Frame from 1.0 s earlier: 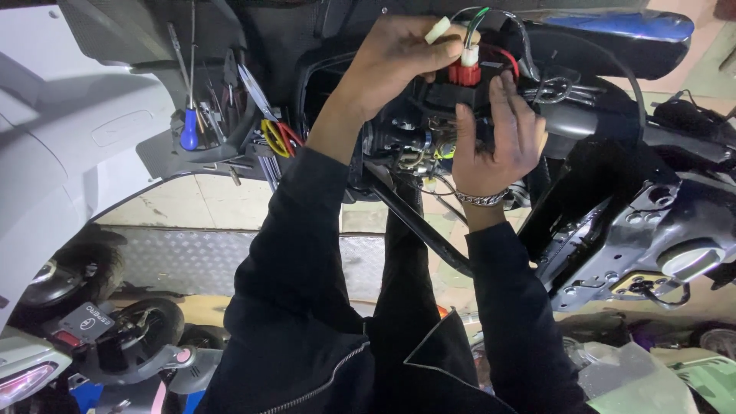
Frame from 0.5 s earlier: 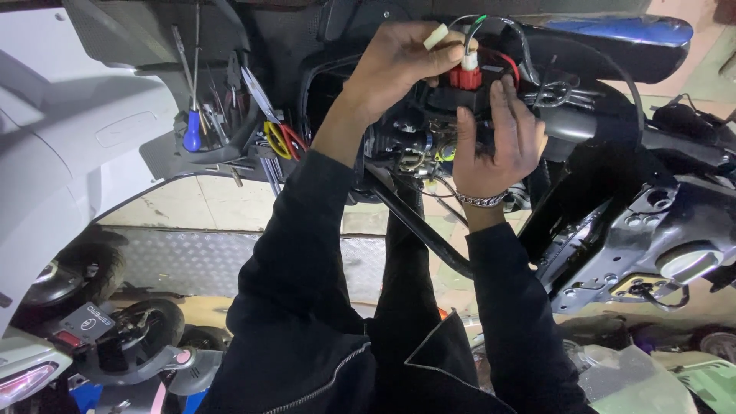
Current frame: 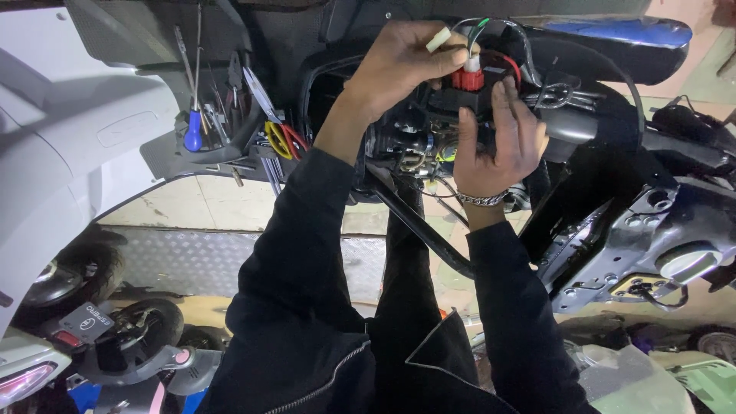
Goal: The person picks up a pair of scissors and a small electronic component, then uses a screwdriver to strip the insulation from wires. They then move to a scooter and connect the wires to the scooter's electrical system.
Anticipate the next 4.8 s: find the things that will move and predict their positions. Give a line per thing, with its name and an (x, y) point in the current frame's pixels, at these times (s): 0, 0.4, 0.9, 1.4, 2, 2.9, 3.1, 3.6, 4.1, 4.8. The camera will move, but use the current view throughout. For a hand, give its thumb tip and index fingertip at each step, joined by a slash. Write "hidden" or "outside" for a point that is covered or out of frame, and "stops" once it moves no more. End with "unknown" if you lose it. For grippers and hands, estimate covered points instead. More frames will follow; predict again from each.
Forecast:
narrow white wire plug: (438, 40) (439, 43) (438, 45) (450, 64) (454, 59) (456, 62) (457, 66) (456, 66) (461, 64) (463, 63)
left hand: (467, 59)/(473, 59) (467, 63)/(468, 61) (450, 57)/(458, 48) (454, 48)/(457, 56) (456, 45)/(461, 45) (459, 63)/(458, 66) (458, 66)/(456, 67) (471, 43)/(476, 56) (463, 43)/(471, 50) (474, 42)/(476, 40)
right hand: (464, 107)/(497, 87) (466, 105)/(496, 87) (459, 97)/(499, 78) (476, 86)/(496, 83) (464, 86)/(487, 69) (461, 86)/(484, 72) (459, 88)/(483, 71) (459, 87)/(486, 74) (458, 87)/(490, 74) (459, 84)/(492, 79)

